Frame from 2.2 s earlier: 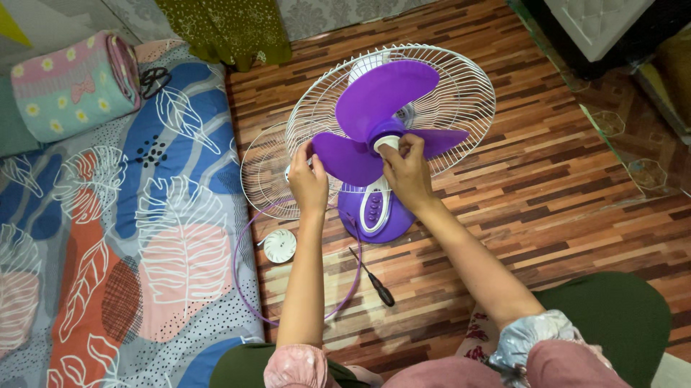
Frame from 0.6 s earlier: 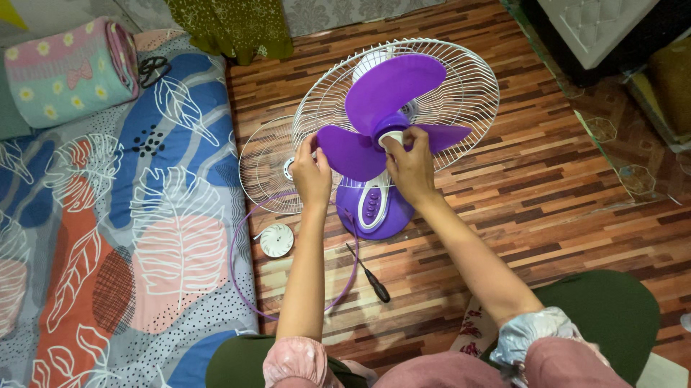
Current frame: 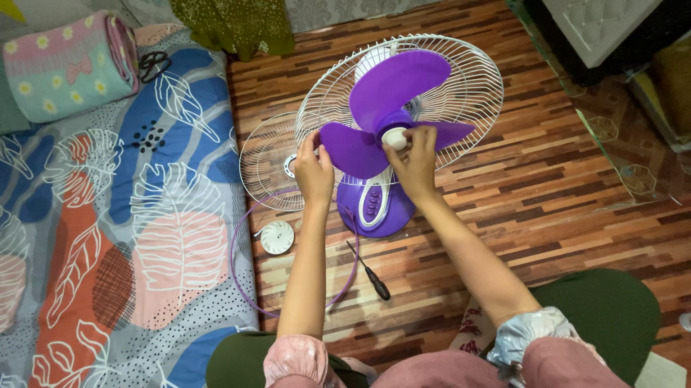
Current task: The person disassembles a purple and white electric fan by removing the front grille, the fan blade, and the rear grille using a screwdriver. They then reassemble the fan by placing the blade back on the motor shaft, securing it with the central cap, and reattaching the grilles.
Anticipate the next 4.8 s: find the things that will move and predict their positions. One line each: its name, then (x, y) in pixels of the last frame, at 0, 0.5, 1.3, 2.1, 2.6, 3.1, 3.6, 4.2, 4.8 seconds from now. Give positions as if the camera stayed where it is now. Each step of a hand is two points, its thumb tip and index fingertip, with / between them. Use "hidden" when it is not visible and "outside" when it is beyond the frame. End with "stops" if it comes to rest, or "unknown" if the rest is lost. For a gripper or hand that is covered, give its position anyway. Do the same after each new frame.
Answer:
right hand: (385, 146)/(404, 135) (387, 152)/(407, 132) (386, 151)/(403, 134) (388, 154)/(387, 139) (386, 153)/(404, 132) (389, 151)/(388, 137) (387, 154)/(397, 130) (384, 150)/(405, 129) (390, 152)/(390, 138)

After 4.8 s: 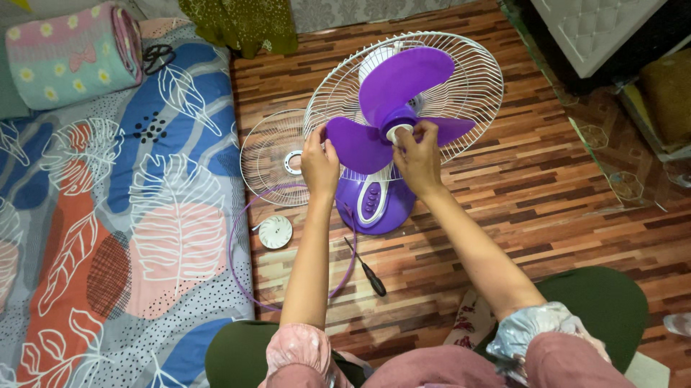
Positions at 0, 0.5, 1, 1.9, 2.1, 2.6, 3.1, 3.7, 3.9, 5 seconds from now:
right hand: (396, 148)/(397, 134) (389, 144)/(412, 130) (397, 148)/(395, 131) (392, 141)/(414, 121) (388, 147)/(404, 121) (392, 143)/(407, 122) (388, 147)/(408, 118) (390, 143)/(409, 122) stops

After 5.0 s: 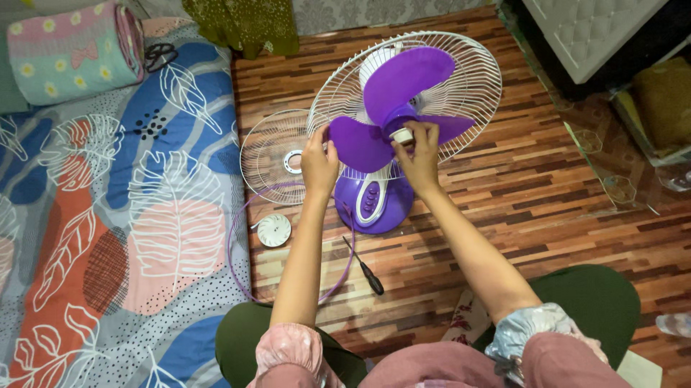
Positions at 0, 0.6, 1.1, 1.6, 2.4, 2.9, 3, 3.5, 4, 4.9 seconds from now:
small white blade cap: (402, 136) (405, 141) (393, 154) (328, 210) (305, 231) (299, 225) (298, 226) stops
purple three-wing fan blade: (401, 121) (400, 122) (391, 136) stops
left hand: (330, 142)/(327, 126) (332, 145)/(326, 125) (304, 177)/(302, 160) (270, 234)/(267, 222) (294, 279)/(291, 273) (300, 294)/(294, 284) (298, 291)/(291, 278) (299, 275)/(292, 265) (301, 267)/(296, 255) (357, 170)/(347, 150)
right hand: (395, 143)/(405, 124) (400, 146)/(409, 126) (390, 154)/(401, 134) (336, 210)/(341, 195) (322, 239)/(314, 224) (315, 240)/(307, 226) (312, 241)/(304, 226) (310, 248)/(302, 229) (321, 244)/(319, 234) (393, 163)/(402, 148)

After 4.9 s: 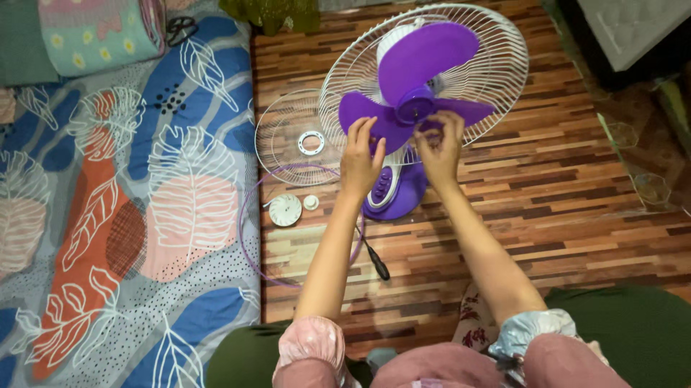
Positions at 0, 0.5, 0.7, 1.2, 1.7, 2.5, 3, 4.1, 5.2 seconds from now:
left hand: (382, 139)/(373, 117) (412, 118)/(393, 91) (420, 114)/(400, 87) (414, 114)/(398, 95) (411, 113)/(397, 97) (408, 111)/(397, 96) (335, 90)/(299, 71) (328, 96)/(334, 84) (327, 97)/(335, 84)
right hand: (419, 135)/(430, 118) (422, 114)/(438, 82) (422, 116)/(436, 82) (420, 113)/(430, 77) (417, 114)/(428, 83) (419, 110)/(429, 84) (422, 107)/(430, 83) (416, 111)/(425, 85) (416, 114)/(422, 89)

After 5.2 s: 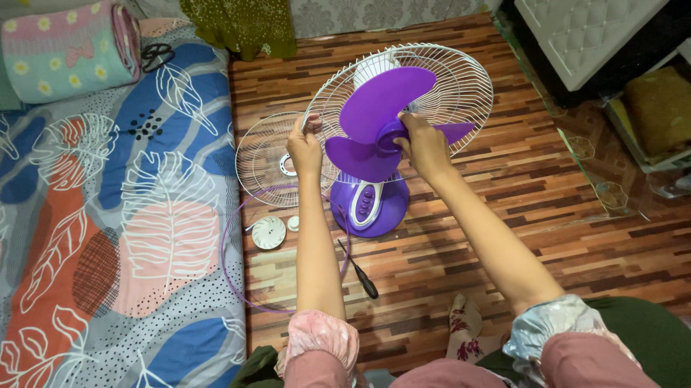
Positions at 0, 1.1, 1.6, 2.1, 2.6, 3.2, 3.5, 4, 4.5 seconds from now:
left hand: (309, 127)/(316, 115) (309, 128)/(316, 116) (325, 123)/(323, 110) (321, 114)/(324, 114) stops

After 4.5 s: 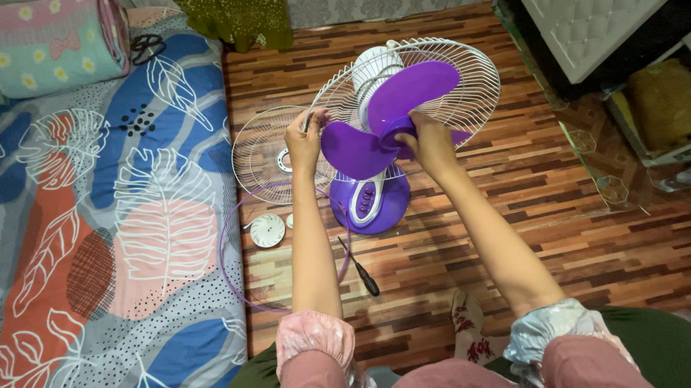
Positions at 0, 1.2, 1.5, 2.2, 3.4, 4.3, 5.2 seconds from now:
right hand: (397, 136)/(405, 116) (400, 138)/(406, 129) (400, 140)/(407, 130) (393, 137)/(424, 122) (404, 137)/(423, 125) (412, 139)/(434, 129) (403, 139)/(406, 112)

